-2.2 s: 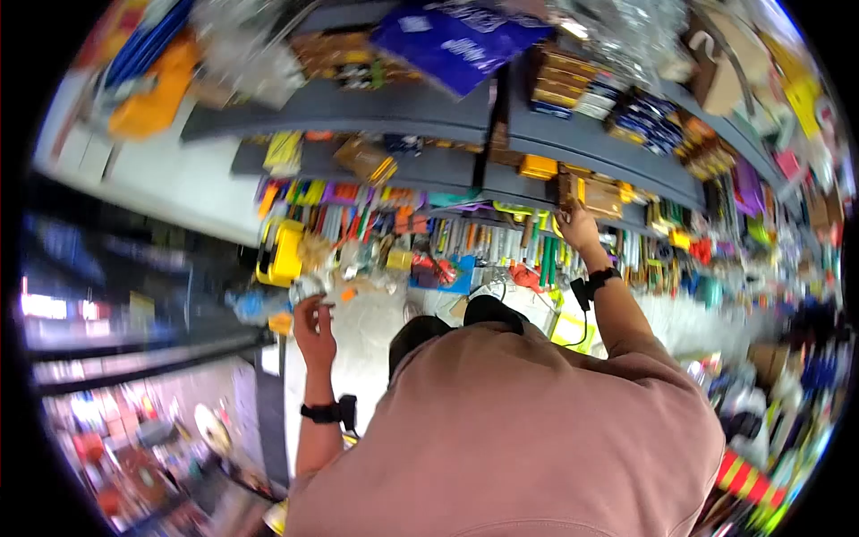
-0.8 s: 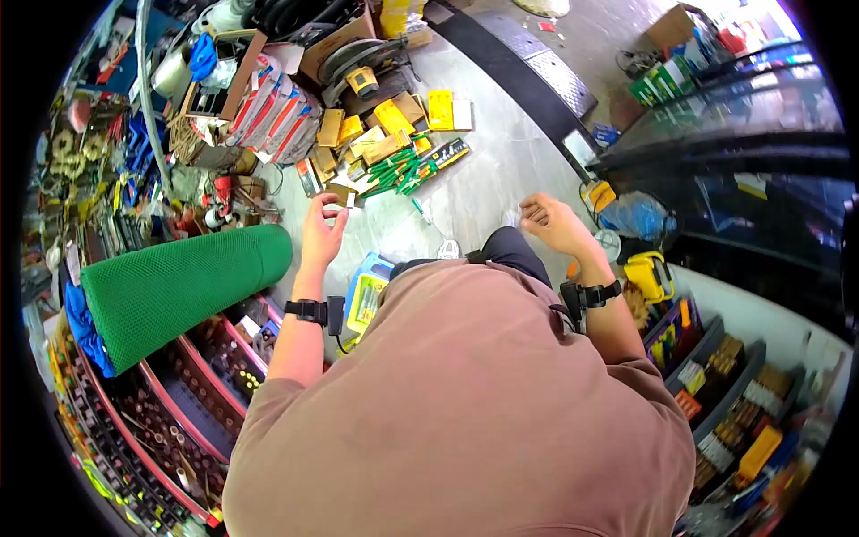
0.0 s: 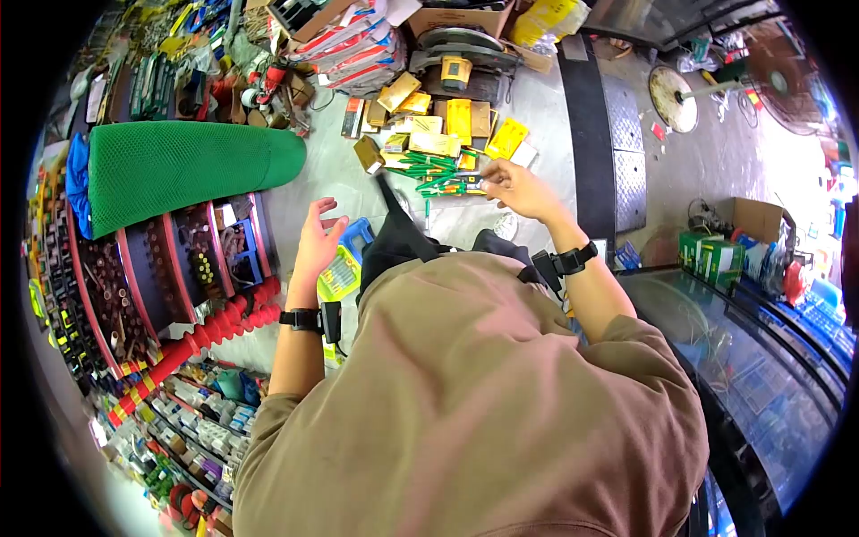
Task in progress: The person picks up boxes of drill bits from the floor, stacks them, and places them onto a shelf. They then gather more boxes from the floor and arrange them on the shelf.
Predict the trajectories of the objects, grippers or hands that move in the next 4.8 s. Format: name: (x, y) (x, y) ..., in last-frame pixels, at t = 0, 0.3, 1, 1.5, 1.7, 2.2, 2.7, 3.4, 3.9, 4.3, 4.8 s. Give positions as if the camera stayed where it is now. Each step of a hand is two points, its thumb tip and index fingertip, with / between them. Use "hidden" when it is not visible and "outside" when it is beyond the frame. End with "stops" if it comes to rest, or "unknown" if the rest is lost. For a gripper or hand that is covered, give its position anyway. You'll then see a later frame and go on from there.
large gold drill bit box: (399, 91) (399, 91) (399, 91) (399, 91) (400, 91) (414, 110) (377, 101) (265, 211) (338, 378) (410, 456) (422, 461)
small plastic-wrapped gold drill bit box: (376, 114) (376, 114) (376, 114) (376, 114) (377, 107) (371, 114) (317, 132) (262, 266) (348, 381) (391, 432) (408, 455)
left hand: (344, 215)/(330, 196) (288, 175)/(279, 161) (326, 129)/(323, 123) (373, 128)/(364, 114) (384, 122)/(369, 105) (375, 117)/(367, 109) (307, 137)/(309, 128) (267, 320)/(224, 294) (299, 391)/(298, 374) (361, 449)/(366, 427) (393, 452)/(401, 435)
right hand: (483, 182)/(484, 174) (395, 145)/(406, 135) (389, 95)/(400, 98) (389, 106)/(400, 111) (389, 103)/(394, 106) (420, 127)/(425, 125) (388, 136)/(405, 127) (328, 274)/(303, 239) (389, 409)/(365, 380) (414, 456)/(360, 468) (416, 477)/(385, 476)

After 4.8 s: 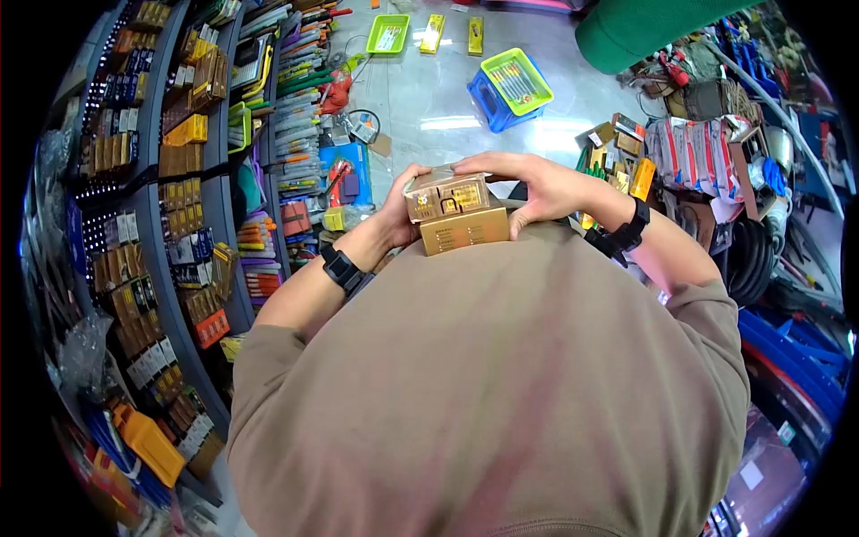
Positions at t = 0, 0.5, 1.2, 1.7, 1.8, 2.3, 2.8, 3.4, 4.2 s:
large gold drill bit box: (464, 231) (613, 219) (729, 188) (743, 179) (735, 179) (693, 180) (409, 132) (219, 108) (172, 132)
small plastic-wrapped gold drill bit box: (446, 196) (600, 156) (690, 130) (710, 122) (704, 120) (629, 121) (333, 169) (216, 219) (193, 208)
left hand: (427, 163)/(459, 179) (528, 143)/(555, 155) (603, 138)/(624, 135) (632, 115)/(635, 116) (619, 105)/(629, 116) (541, 98)/(568, 81) (288, 193)/(299, 165) (178, 242)/(194, 220) (164, 209)/(173, 198)
right hand: (514, 246)/(461, 166) (661, 210)/(618, 86) (707, 192)/(709, 66) (721, 182)/(728, 65) (719, 181)/(727, 66) (675, 134)/(691, 163) (413, 116)/(397, 118) (253, 102)/(252, 97) (185, 128)/(186, 130)

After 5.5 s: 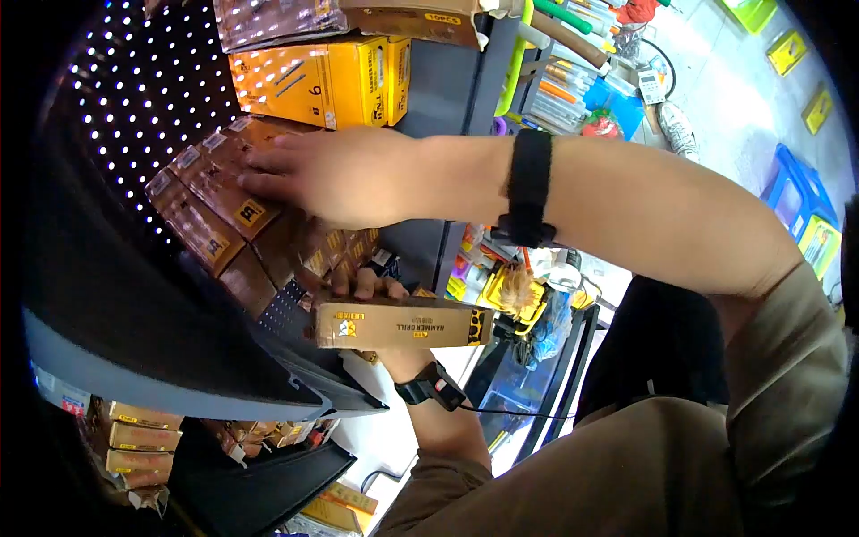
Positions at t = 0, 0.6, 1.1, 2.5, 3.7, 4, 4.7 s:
large gold drill bit box: (235, 199) (324, 201) (324, 201) (324, 201) (324, 201) (324, 201) hidden
small plastic-wrapped gold drill bit box: (403, 324) (429, 319) outside hidden hidden hidden hidden
left hand: (316, 316)/(327, 282) (325, 325)/(346, 273) (491, 468)/(567, 450) outside unknown
right hand: (306, 224)/(241, 176) (355, 213)/(258, 168) outside unknown

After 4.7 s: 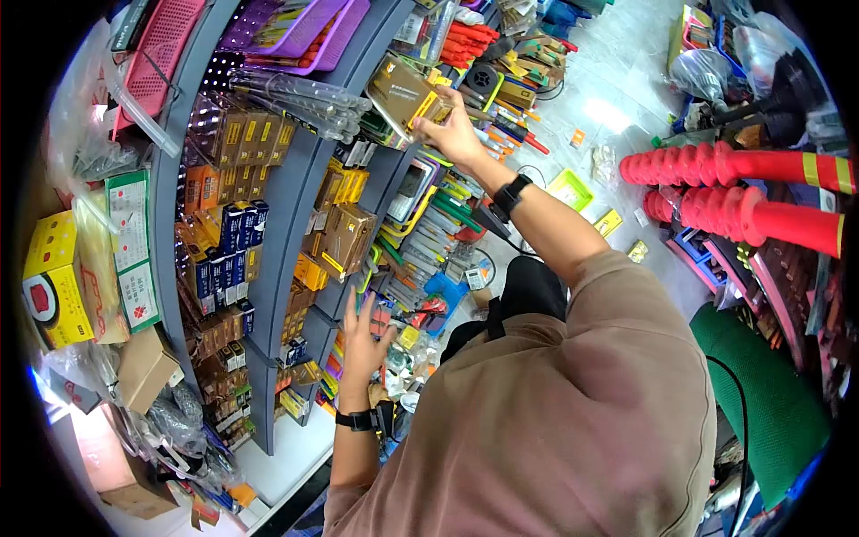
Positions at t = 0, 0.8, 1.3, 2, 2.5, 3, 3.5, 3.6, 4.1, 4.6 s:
small plastic-wrapped gold drill bit box: (407, 98) (392, 80) (384, 113) hidden hidden hidden hidden hidden hidden hidden
left hand: (393, 326)/(373, 292) (393, 325)/(373, 297) (358, 329)/(352, 314) (399, 409)/(406, 404) outside outside outside outside (571, 527)/(575, 524) (554, 481)/(557, 478)
right hand: (413, 118)/(435, 89) (386, 96)/(426, 64) (485, 209)/(491, 185) outside outside outside outside outside (538, 522)/(536, 520) (543, 455)/(544, 457)

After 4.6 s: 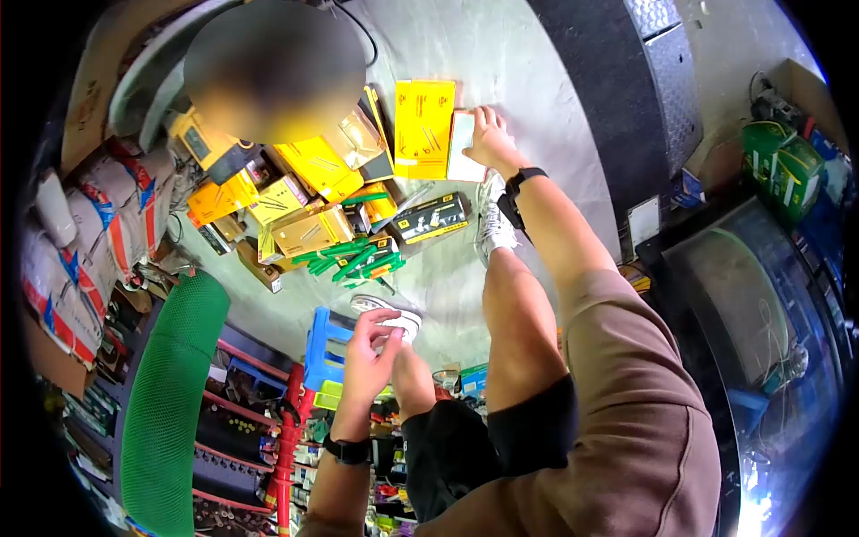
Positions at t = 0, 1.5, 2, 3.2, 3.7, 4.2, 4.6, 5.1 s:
yellow hammer drill bit box: (424, 129) (423, 165) (391, 504) outside outside outside outside outside
white, green and black drill bit box: (466, 146) (375, 395) (316, 533) outside outside outside outside outside
left hand: (400, 330)/(391, 311) (385, 411)/(369, 396) outside/(304, 526) outside outside outside outside outside
right hand: (469, 144)/(472, 109) (425, 145)/(437, 110) outside outside outside outside outside outside

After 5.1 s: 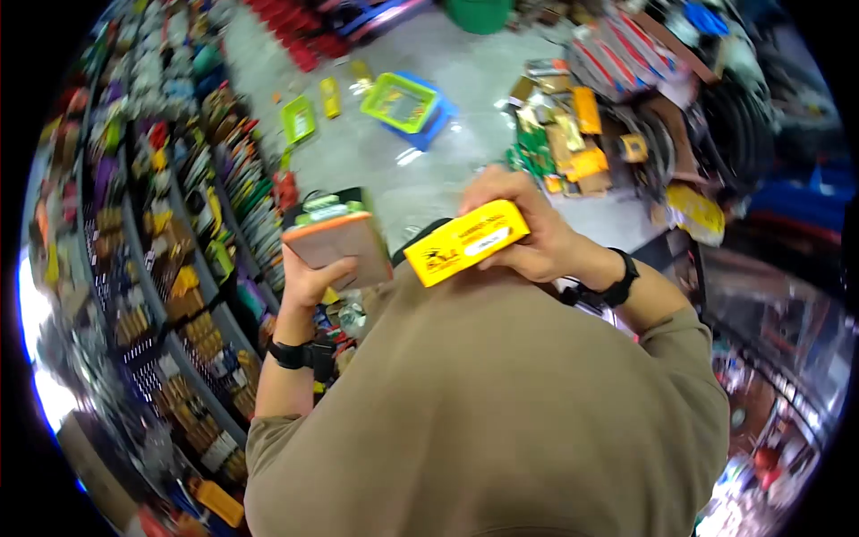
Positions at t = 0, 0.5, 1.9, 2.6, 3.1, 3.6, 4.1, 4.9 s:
yellow hammer drill bit box: (466, 243) (169, 299) (142, 216) (225, 240) (168, 266) (185, 284) (184, 280) (127, 226)
white, green and black drill bit box: (336, 239) (216, 315) (242, 255) (274, 273) (210, 319) (227, 333) (205, 339) (143, 182)
left hand: (352, 263)/(336, 217) (212, 314)/(210, 292) (237, 268)/(241, 250) (275, 276)/(272, 272) (209, 324)/(208, 319) (224, 336)/(227, 336) (202, 341)/(205, 343) (148, 188)/(142, 182)
right hand: (474, 266)/(475, 202) (213, 299)/(186, 250) (174, 200)/(163, 203) (259, 208)/(249, 214) (182, 253)/(176, 248) (179, 284)/(173, 272) (180, 290)/(177, 282) (141, 174)/(146, 170)

